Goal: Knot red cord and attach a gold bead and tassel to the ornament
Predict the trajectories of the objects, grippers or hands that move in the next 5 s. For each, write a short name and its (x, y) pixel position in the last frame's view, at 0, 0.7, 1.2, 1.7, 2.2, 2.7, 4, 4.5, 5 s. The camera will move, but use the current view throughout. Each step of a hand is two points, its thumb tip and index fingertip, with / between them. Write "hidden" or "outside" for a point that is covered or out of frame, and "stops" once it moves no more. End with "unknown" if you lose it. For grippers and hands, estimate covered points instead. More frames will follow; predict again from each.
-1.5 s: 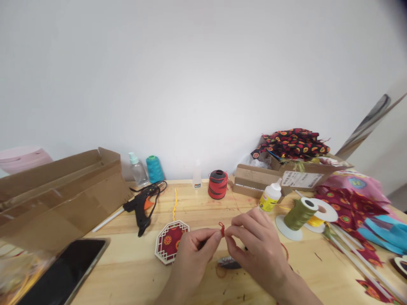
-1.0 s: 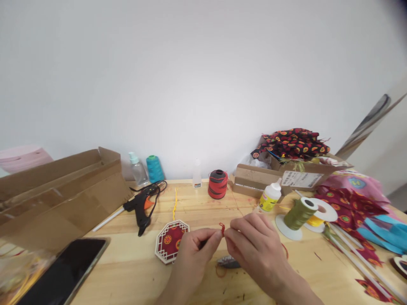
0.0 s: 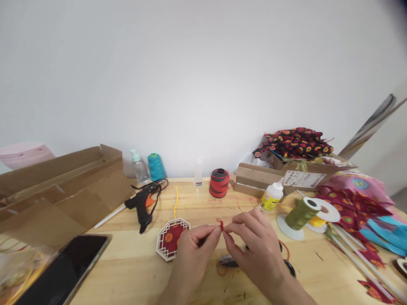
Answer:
left hand: (222, 228)/(228, 236) (223, 231)/(227, 242) (223, 228)/(223, 249) (218, 226)/(218, 246) (222, 228)/(225, 246) (223, 228)/(225, 247) (221, 225)/(221, 241) stops

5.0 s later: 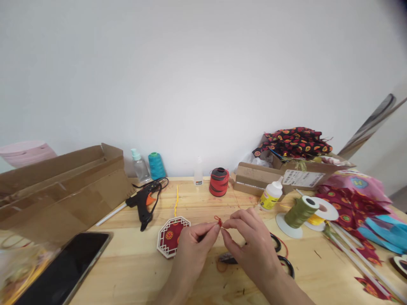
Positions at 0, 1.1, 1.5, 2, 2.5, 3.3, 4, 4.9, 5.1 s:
left hand: (221, 225)/(223, 240) (221, 226)/(225, 238) (222, 228)/(226, 242) (222, 227)/(230, 236) (220, 226)/(228, 230) (221, 226)/(229, 230) (221, 227)/(229, 235) stops

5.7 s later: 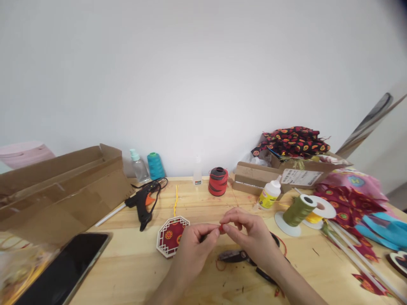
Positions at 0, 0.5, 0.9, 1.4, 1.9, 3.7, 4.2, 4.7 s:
small red cord knot with loop: (221, 230) (224, 230) (221, 227) (223, 231) (219, 226) hidden (223, 249) (225, 234)
black-handled scissors: (243, 256) (243, 256) (243, 256) (243, 256) (246, 255) (337, 259) (299, 261) (267, 262)
left hand: (220, 227)/(228, 240) (222, 230)/(229, 241) (221, 228)/(227, 241) (223, 231)/(227, 243) (221, 226)/(224, 229) unknown
right hand: (224, 225)/(219, 227) (224, 224)/(223, 230) (222, 224)/(221, 227) (224, 228)/(221, 230) (279, 290)/(256, 263) (309, 254)/(299, 236) unknown

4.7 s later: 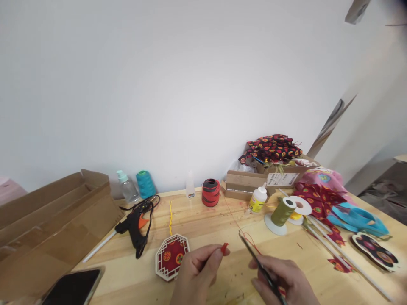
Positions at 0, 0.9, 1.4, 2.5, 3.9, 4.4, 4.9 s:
small red cord knot with loop: (225, 249) (231, 246) (226, 251) (229, 248) (216, 244) (223, 247) (223, 242)
black-handled scissors: (263, 269) (250, 258) (243, 256) (251, 264) (262, 256) (280, 257) (280, 257)
left hand: (223, 248)/(231, 250) (233, 250)/(239, 251) (230, 253)/(236, 267) (229, 249)/(236, 264) (214, 245)/(220, 247) (221, 246)/(227, 251) (222, 244)/(216, 263)
right hand: (252, 275)/(251, 270) (240, 252)/(235, 248) (242, 257)/(230, 246) (240, 257)/(237, 251) (265, 263)/(256, 246) (242, 253)/(234, 241) (230, 243)/(226, 245)

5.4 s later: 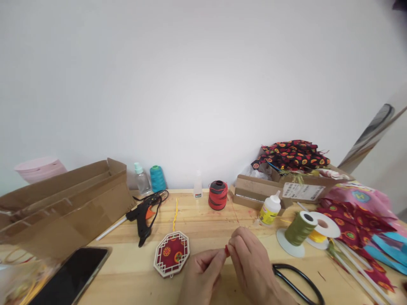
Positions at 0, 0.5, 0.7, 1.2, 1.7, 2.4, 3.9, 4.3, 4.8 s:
small red cord knot with loop: (227, 251) (228, 247) (226, 246) (225, 246) (227, 247) (226, 247) (228, 261) (227, 258) (227, 252)
left hand: (229, 248)/(230, 272) (233, 251)/(238, 268) (232, 251)/(237, 253) (225, 246)/(233, 252) (227, 250)/(233, 250) (226, 254)/(232, 266) (228, 257)/(228, 282) (228, 257)/(229, 281) (226, 252)/(230, 272)
right hand: (233, 245)/(231, 257) (232, 248)/(235, 270) (232, 250)/(232, 264) (232, 251)/(229, 247) (235, 249)/(232, 255) (228, 249)/(227, 256) (228, 263)/(223, 260) (228, 261)/(225, 258) (232, 257)/(225, 246)

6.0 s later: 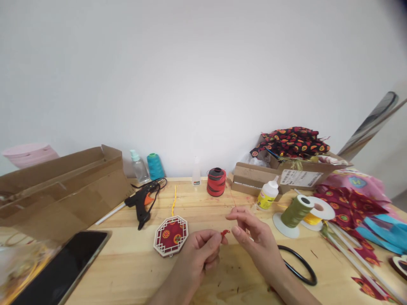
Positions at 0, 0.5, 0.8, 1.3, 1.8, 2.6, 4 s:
left hand: (221, 232)/(226, 246) (224, 237)/(232, 239) (223, 239)/(231, 238) (222, 232)/(228, 233) (219, 231)/(227, 243) (225, 232)/(231, 234) (221, 229)/(228, 241)
right hand: (232, 226)/(227, 219) (227, 233)/(224, 234) (226, 230)/(221, 226) (231, 234)/(225, 239) (230, 237)/(225, 241) (231, 233)/(227, 236) (230, 234)/(224, 234)

